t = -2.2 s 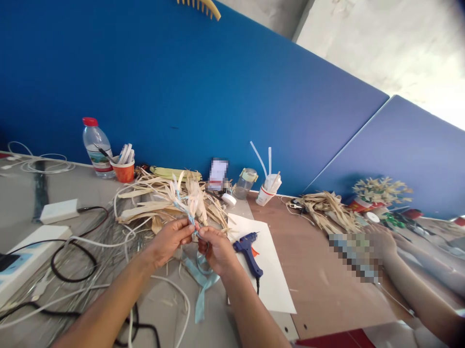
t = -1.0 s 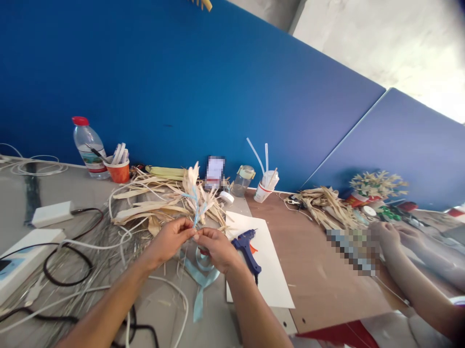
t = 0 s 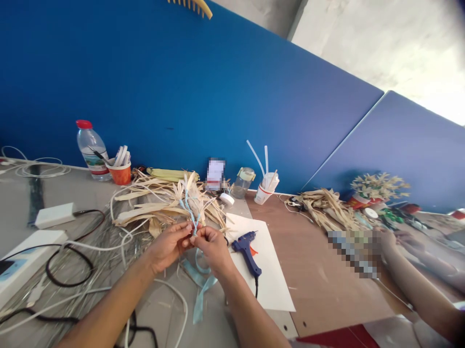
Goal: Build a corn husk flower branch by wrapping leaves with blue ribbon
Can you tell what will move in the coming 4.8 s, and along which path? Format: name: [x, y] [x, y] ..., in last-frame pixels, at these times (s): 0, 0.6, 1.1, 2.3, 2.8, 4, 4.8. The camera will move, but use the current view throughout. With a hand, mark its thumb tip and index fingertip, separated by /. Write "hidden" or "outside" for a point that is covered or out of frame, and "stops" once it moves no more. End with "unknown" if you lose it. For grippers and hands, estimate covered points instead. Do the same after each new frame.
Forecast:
left hand: [196, 228]/[198, 229] [194, 227]/[192, 228] [196, 234]/[194, 229] [195, 224]/[194, 227] [199, 224]/[198, 226] [205, 233]/[199, 238] [198, 227]/[199, 223]

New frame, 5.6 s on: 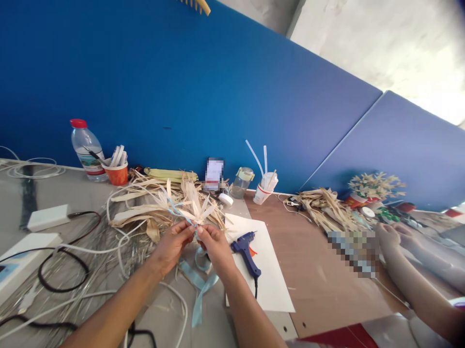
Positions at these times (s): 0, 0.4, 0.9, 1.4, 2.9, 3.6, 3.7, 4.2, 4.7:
corn husk flower branch with blue ribbon: [187, 214] [192, 218] [195, 219] [195, 216] [196, 217] [193, 214] [192, 214] [185, 216] [185, 214]
right hand: [198, 228]/[196, 235] [201, 229]/[199, 230] [203, 230]/[200, 232] [203, 230]/[200, 226] [202, 231]/[201, 224] [197, 231]/[196, 233] [196, 231]/[195, 233] [198, 228]/[200, 227] [198, 229]/[199, 226]

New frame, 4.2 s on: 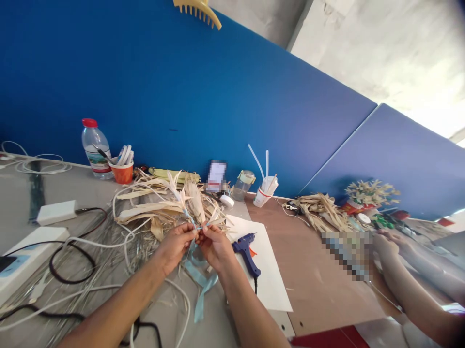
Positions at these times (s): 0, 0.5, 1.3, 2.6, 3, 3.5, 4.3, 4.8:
corn husk flower branch with blue ribbon: [190, 215] [189, 213] [194, 212] [200, 213] [199, 213] [198, 212] stops
left hand: [202, 232]/[197, 235] [201, 229]/[200, 227] [205, 235]/[201, 242] [207, 239]/[205, 245] [205, 237]/[201, 248] [202, 235]/[201, 241] [203, 230]/[201, 238] [202, 234]/[200, 243]

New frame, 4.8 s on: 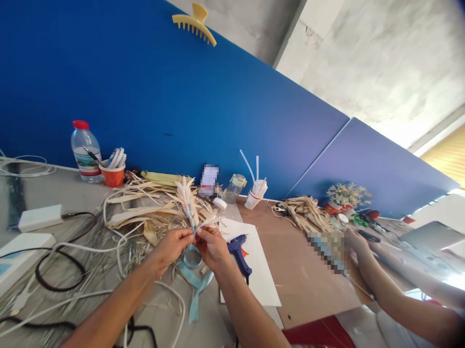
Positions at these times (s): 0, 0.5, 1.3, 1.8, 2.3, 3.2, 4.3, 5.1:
blue hot glue gun: [238, 250] [238, 250] [237, 249] [251, 241] [228, 241] [217, 245] [217, 247] [225, 250]
left hand: [198, 236]/[195, 245] [198, 233]/[198, 238] [195, 233]/[197, 236] [197, 235]/[198, 241] [196, 234]/[194, 243] [191, 231]/[190, 242] stops
right hand: [197, 230]/[199, 232] [206, 239]/[204, 235] [237, 260]/[243, 248] [252, 244]/[248, 245] [228, 259]/[220, 257] [216, 256]/[214, 269] [213, 261]/[216, 266] [221, 265]/[220, 266]

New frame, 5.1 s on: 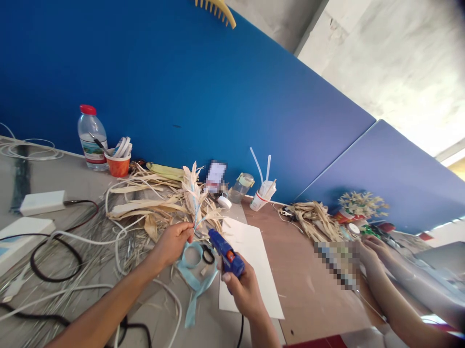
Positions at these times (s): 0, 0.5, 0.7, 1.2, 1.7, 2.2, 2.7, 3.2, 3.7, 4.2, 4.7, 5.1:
corn husk flower branch with blue ribbon: [195, 206] [197, 206] [199, 206] [205, 212] [211, 222] [217, 221] [215, 219] [214, 217] [212, 218] [211, 218] [218, 218] [224, 218]
blue hot glue gun: [229, 255] [249, 255] stops
left hand: [194, 229]/[191, 241] [195, 231]/[193, 243] [197, 231]/[191, 244] [202, 237]/[198, 250] [207, 248]/[207, 257] [209, 239]/[209, 247] [211, 242]/[207, 246] [211, 241]/[206, 248] [208, 241]/[201, 250] [208, 241]/[200, 250] [211, 239]/[212, 240] [200, 226]/[195, 236]
right hand: [223, 271]/[221, 270] [249, 264]/[252, 255] [254, 265]/[255, 253] [209, 232]/[203, 238] [212, 240]/[205, 240] [213, 237]/[211, 237] [212, 235]/[210, 235] [212, 233]/[211, 234] [210, 234]/[210, 237] [208, 234]/[208, 237] [217, 229]/[215, 234] [221, 229]/[220, 232]

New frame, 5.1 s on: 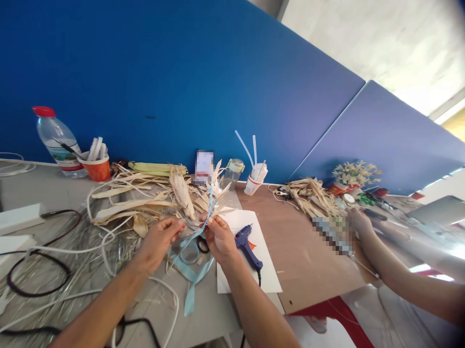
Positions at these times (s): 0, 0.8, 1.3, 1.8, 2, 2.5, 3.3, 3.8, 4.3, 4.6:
corn husk flower branch with blue ribbon: [210, 208] [197, 211] [197, 214] [204, 212] [201, 212] [194, 211] [190, 212] [197, 216] [210, 213] [206, 213]
left hand: [187, 220]/[183, 230] [199, 233]/[198, 233] [198, 236]/[199, 240] [194, 227]/[199, 230] [196, 232]/[198, 238] [198, 234]/[195, 238] [193, 226]/[191, 230] [200, 234]/[203, 232] [194, 226]/[196, 226] [199, 235]/[199, 240]
right hand: [207, 219]/[208, 223] [196, 225]/[198, 230] [197, 230]/[197, 233] [204, 225]/[201, 225] [200, 228]/[198, 227] [197, 229]/[194, 227] [190, 232]/[194, 224] [192, 231]/[193, 229] [199, 228]/[200, 226] [200, 227]/[202, 228]

